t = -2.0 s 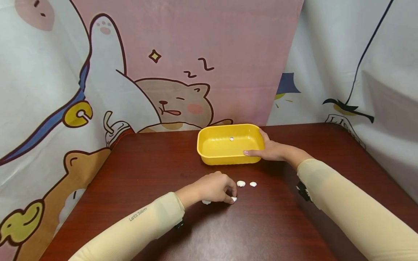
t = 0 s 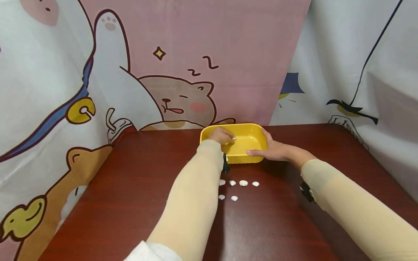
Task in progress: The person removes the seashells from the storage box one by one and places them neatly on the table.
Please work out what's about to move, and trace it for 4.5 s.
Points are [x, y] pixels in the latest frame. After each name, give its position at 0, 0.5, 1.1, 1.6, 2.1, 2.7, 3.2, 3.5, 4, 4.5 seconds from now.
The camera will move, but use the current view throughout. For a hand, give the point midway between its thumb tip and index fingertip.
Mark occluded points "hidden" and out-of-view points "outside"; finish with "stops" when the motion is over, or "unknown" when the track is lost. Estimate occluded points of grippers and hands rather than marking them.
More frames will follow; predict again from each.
small white seashell: [234, 138] [235, 140] [236, 139] [236, 129] [238, 118] [233, 128] [241, 134] [242, 166] [316, 213] [316, 213]
left hand: [239, 140] [241, 140] [240, 140] [239, 130] [239, 119] [237, 127] [241, 136] [245, 142] [255, 176] [306, 213]

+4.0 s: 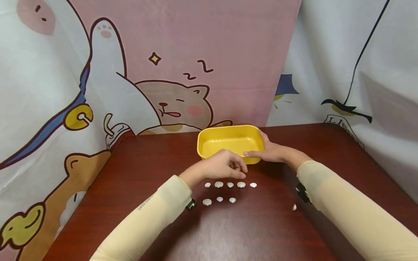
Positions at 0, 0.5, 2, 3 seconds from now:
small white seashell: [295, 207] [295, 207] [255, 206] [246, 200]
left hand: [251, 176] [303, 213] [260, 209] [234, 169]

